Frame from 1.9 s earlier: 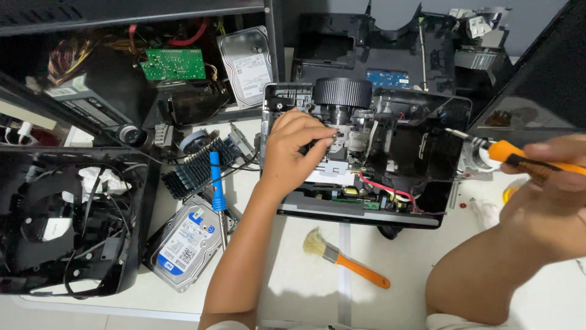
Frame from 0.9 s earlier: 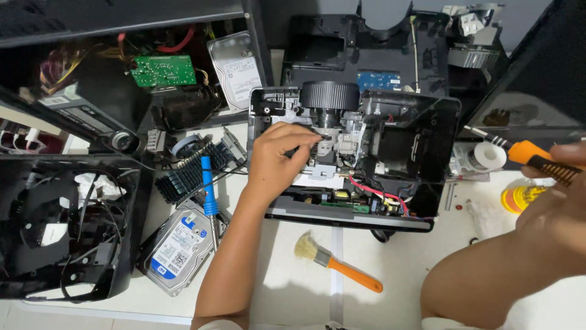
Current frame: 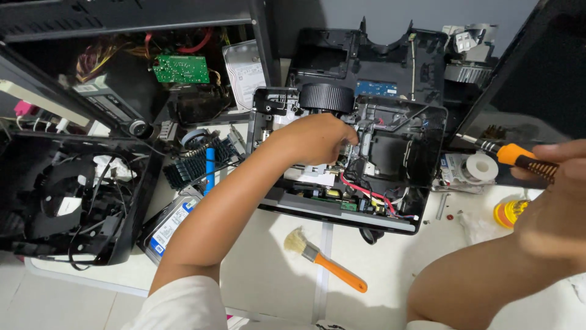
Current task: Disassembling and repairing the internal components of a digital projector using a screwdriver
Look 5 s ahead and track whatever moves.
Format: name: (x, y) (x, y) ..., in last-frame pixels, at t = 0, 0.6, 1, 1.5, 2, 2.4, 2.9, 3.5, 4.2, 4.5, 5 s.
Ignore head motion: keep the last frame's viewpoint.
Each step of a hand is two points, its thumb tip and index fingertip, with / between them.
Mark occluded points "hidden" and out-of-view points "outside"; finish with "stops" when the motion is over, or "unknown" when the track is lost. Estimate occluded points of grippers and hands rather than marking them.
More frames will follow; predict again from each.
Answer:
orange and black screwdriver: (517, 158) (526, 161) (519, 159) (502, 156) (501, 158) (503, 159) (512, 159) (397, 155) (373, 146) stops
left hand: (328, 149)/(354, 145) (326, 146)/(345, 158) (329, 148)/(345, 162) (327, 148)/(344, 163) (333, 156)/(336, 158) (337, 158)/(335, 161) (331, 149)/(334, 151) stops
right hand: outside/(560, 163) (579, 164)/(557, 155) (575, 159)/(549, 152) (563, 149)/(538, 154) (564, 153)/(556, 143) (567, 155)/(548, 154) (580, 172)/(559, 160) (396, 145)/(402, 131) (375, 152)/(371, 136) stops

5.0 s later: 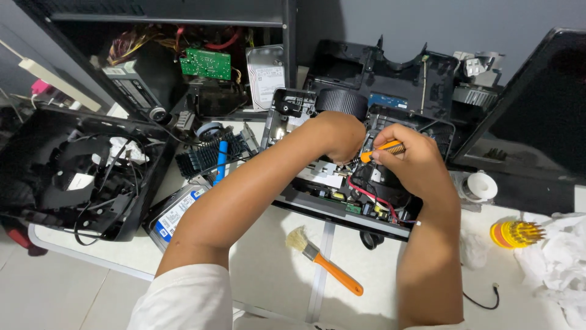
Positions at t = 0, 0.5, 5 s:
left hand: (337, 153)/(340, 154) (338, 160)/(342, 151) (346, 148)/(349, 146)

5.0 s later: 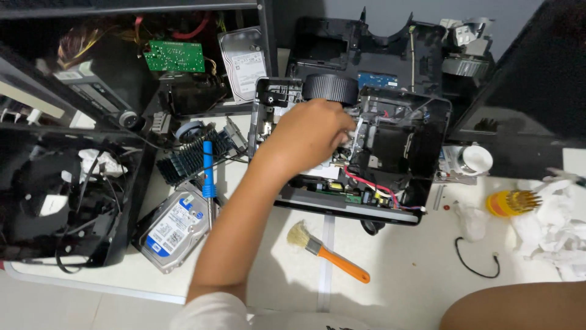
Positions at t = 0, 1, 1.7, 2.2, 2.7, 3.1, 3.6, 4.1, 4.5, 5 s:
left hand: (340, 139)/(343, 136) (341, 181)/(338, 156) (344, 178)/(339, 157) (325, 160)/(331, 156) (330, 176)/(327, 159) (332, 176)/(323, 165) (340, 177)/(326, 162) (343, 177)/(327, 163) (342, 177)/(327, 164) (340, 176)/(329, 158)

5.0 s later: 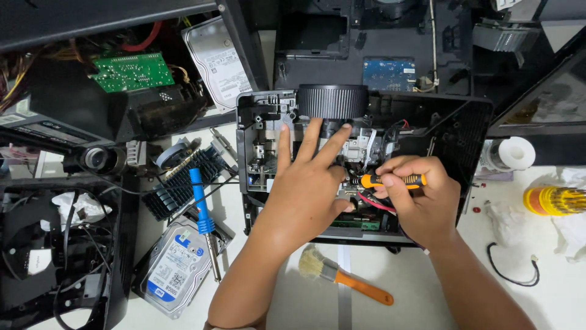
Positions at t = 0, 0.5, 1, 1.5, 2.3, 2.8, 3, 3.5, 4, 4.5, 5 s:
orange and black screwdriver: (385, 182) (392, 184) (433, 189) (461, 199) (497, 213) (497, 223) (495, 223) (493, 207) (470, 169) (485, 194) (449, 193)
left hand: (351, 208)/(335, 185) (335, 207)/(341, 189) (338, 215)/(335, 192) (421, 329)/(437, 297) (417, 323)/(428, 305) (426, 317)/(434, 269) (427, 316)/(435, 268) (429, 317)/(441, 273) stops
right hand: (388, 175)/(399, 172) (392, 182)/(413, 169) (442, 191)/(480, 160) unknown

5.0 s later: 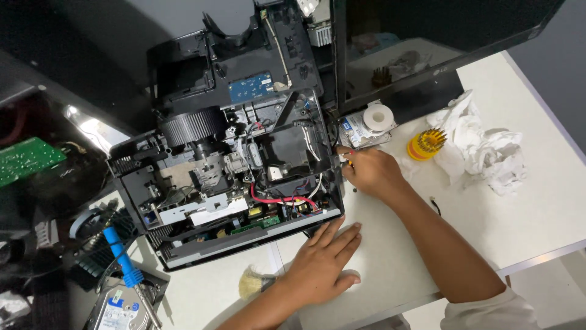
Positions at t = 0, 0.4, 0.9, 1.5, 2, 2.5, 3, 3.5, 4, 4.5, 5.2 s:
orange and black screwdriver: (351, 163) (353, 164) (356, 163) (360, 162) (360, 165) (364, 161) (369, 157) (374, 153) (387, 212) (358, 220) (306, 234)
small screw: hidden hidden hidden hidden hidden hidden hidden hidden (342, 211) (317, 217) (284, 225)
left hand: (359, 279)/(360, 236) (358, 277)/(359, 236) (359, 277)/(359, 237) (358, 278)/(359, 237) (358, 278)/(359, 237) (357, 279)/(359, 238) (357, 279)/(359, 238) (349, 263)/(354, 242) (315, 269)/(305, 246) (281, 221)/(283, 207) (278, 227)/(274, 220)
right hand: (349, 166)/(339, 151) (353, 165)/(345, 163) (346, 172)/(348, 174) (359, 162)/(344, 151) (361, 167)/(344, 158) (357, 160)/(346, 158) (355, 164)/(356, 166) (368, 161)/(361, 152) (348, 216)/(348, 212) (281, 215)/(270, 216) (375, 250)/(371, 230)

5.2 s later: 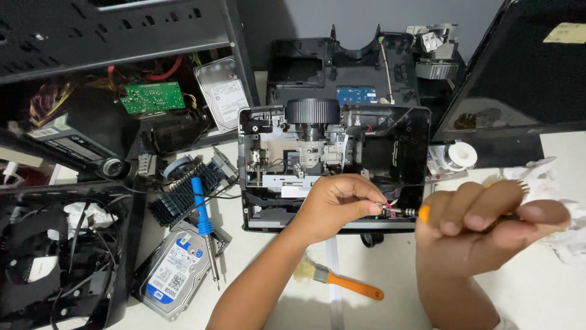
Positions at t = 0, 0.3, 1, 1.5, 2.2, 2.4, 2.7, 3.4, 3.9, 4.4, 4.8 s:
orange and black screwdriver: (444, 209) (434, 212) (359, 175) (335, 173) (434, 135) (435, 135) (434, 136) (453, 137) (465, 137) (466, 143) (461, 143)
small screw: (385, 209) (385, 210) (318, 175) (294, 171) (268, 146) (275, 146) hidden hidden hidden hidden hidden
left hand: (379, 210)/(378, 202) (380, 212)/(381, 204) (312, 177)/(313, 174) (288, 170)/(296, 168) (263, 146)/(262, 148) (268, 146)/(271, 145) (275, 144)/(281, 137) (281, 152)/(289, 152) (287, 148)/(293, 153) (286, 148)/(290, 157) (284, 150)/(290, 156)
right hand: (525, 230)/(521, 216) (502, 227)/(497, 214) (363, 181)/(373, 160) (345, 180)/(353, 161) (460, 136)/(468, 118) (462, 135)/(468, 118) (460, 138)/(468, 118) (480, 138)/(487, 118) (494, 137)/(502, 117) (493, 140)/(503, 123) (485, 138)/(496, 121)

